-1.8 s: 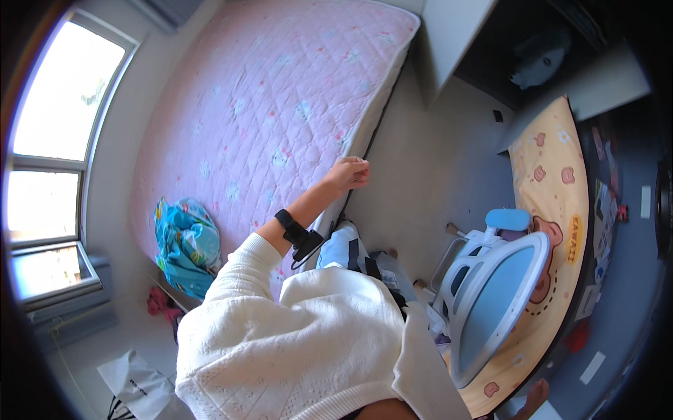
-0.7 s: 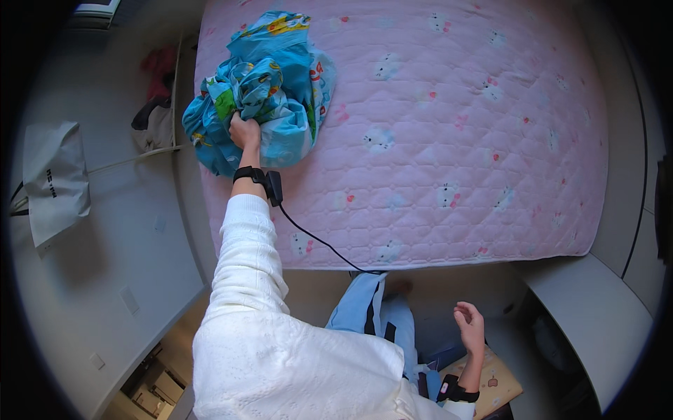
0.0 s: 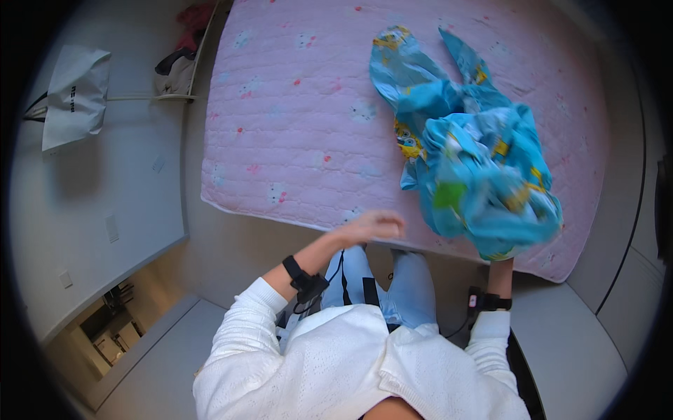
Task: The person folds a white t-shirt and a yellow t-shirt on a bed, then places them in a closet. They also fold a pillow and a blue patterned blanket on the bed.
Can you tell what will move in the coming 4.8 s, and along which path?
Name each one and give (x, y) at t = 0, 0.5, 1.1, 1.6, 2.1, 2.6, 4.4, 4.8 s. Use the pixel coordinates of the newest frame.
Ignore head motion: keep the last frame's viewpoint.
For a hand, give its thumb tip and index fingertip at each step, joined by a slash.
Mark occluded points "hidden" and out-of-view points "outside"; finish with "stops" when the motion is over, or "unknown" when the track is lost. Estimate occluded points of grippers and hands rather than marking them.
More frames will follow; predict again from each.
blue cartoon-patterned bed sheet: (473, 163) (478, 200) (406, 161) (405, 161) (491, 251) (413, 109) (455, 166) hidden
left hand: (394, 235)/(399, 231) (319, 144)/(325, 150) (198, 183)/(203, 178) (302, 206)/(302, 198) (380, 145)/(386, 140) (197, 46)/(167, 40) (214, 53)/(216, 41) unknown
right hand: (515, 206)/(505, 191) (589, 250)/(582, 246) (499, 228)/(501, 223) (471, 170)/(469, 172) (574, 352)/(571, 345) (656, 189)/(654, 170) (628, 201)/(617, 198) unknown

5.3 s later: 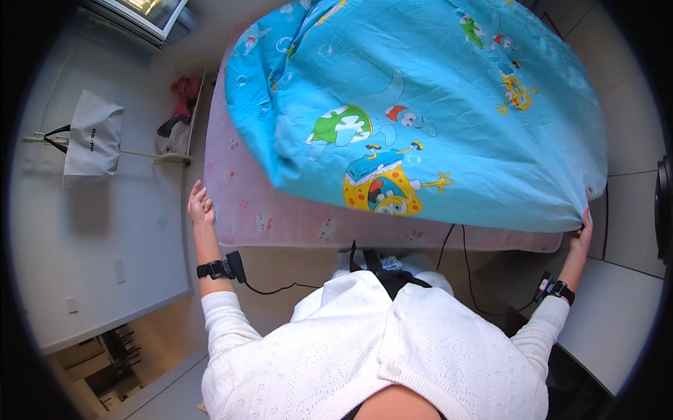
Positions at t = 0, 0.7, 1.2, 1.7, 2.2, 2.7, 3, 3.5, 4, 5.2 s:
blue cartoon-patterned bed sheet: (415, 115) (420, 156) (420, 152) (458, 167) (490, 186) (490, 174) (398, 132) (336, 46) (351, 69) (390, 152)
left hand: (205, 186)/(201, 178) (315, 191)/(328, 192) (388, 129)/(393, 118) (395, 159)/(388, 158) (415, 148)/(401, 149) (413, 135)/(415, 138) (213, 95)/(220, 94) (109, 137)/(114, 124) (222, 123)/(231, 116) (288, 194)/(297, 188)
right hand: (585, 206)/(577, 204) (623, 271)/(620, 259) (532, 226)/(536, 208) (566, 250)/(567, 235) (618, 333)/(619, 320) (620, 322)/(618, 315) (524, 187)/(523, 189) (568, 23)/(568, 23) (387, 156)/(389, 160) (588, 243)/(603, 246)

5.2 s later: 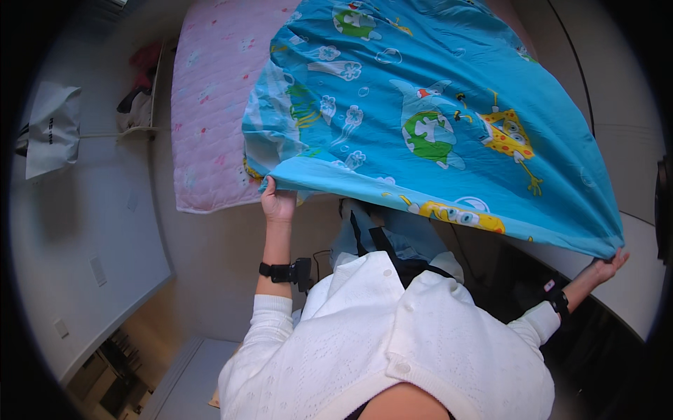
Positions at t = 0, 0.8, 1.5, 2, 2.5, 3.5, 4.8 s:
blue cartoon-patterned bed sheet: (421, 115) (352, 147) (415, 22) (121, 65) outside hidden hidden
left hand: (268, 175)/(278, 165) (105, 335)/(111, 329) (66, 229)/(73, 226) (55, 304)/(54, 299) (49, 287)/(55, 275) unknown
right hand: (618, 244)/(627, 249) (536, 170)/(530, 171) (639, 244)/(630, 244) unknown

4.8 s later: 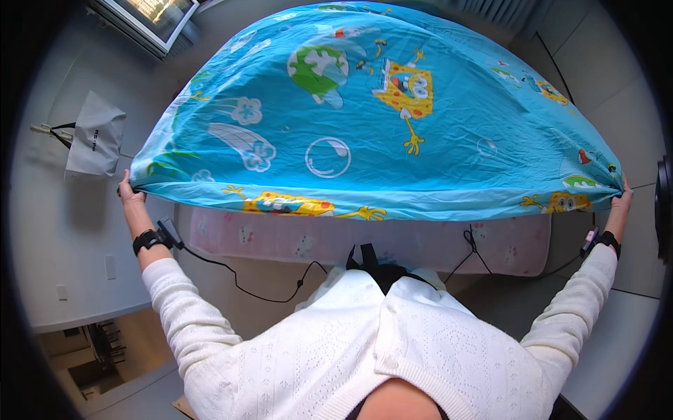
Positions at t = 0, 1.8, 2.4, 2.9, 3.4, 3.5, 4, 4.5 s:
blue cartoon-patterned bed sheet: (368, 115) (261, 73) (280, 39) (192, 84) (134, 139) (139, 145) (204, 108) (361, 91)
left hand: (121, 169)/(129, 167) (117, 172)/(118, 167) (185, 250)/(204, 246) (125, 222)/(134, 216) (132, 222)/(134, 216) (136, 215)/(138, 211) (160, 209)/(161, 210) (168, 152)/(171, 146)
right hand: (624, 175)/(619, 172) (293, 233)/(290, 202) (303, 64)/(328, 77) (242, 42)/(247, 43) (139, 72)/(140, 80) (137, 82)/(140, 88) (178, 109)/(188, 109) (285, 232)/(288, 240)

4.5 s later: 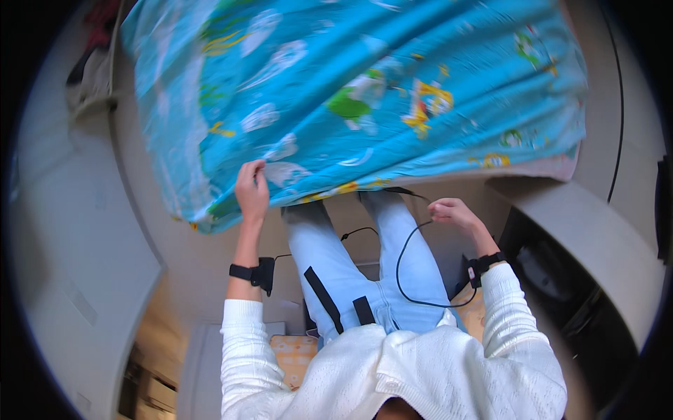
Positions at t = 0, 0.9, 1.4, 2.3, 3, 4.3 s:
blue cartoon-patterned bed sheet: (352, 94) (352, 94) (352, 94) (485, 64) (516, 110) (528, 75)
left hand: (259, 172)/(263, 163) (458, 170)/(458, 168) (528, 189)/(527, 187) (543, 159)/(549, 149) (544, 155)/(547, 151) (536, 112)/(530, 107)
right hand: (436, 206)/(431, 207) (532, 235)/(534, 230) (570, 239)/(574, 240) (555, 206)/(556, 204) (569, 156)/(568, 146) (570, 122)/(576, 117)

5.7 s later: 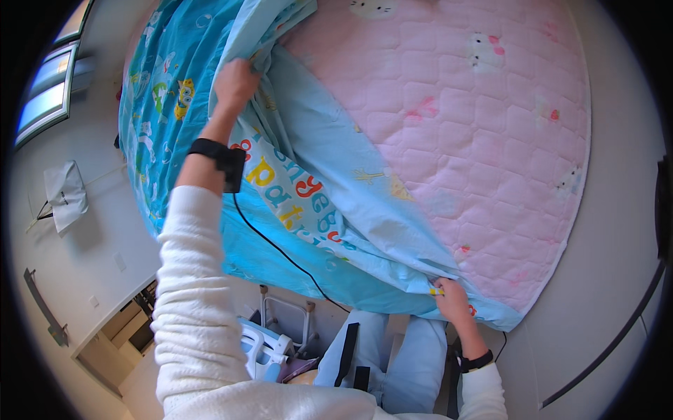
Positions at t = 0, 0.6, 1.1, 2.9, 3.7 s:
blue cartoon-patterned bed sheet: (263, 168) (328, 188) (413, 157) (506, 199) (479, 198)
left hand: (251, 77)/(245, 73) outside unknown
right hand: (439, 293)/(437, 285) (532, 253)/(522, 257) (572, 218)/(571, 210) (521, 293)/(536, 290) (524, 285)/(538, 280)

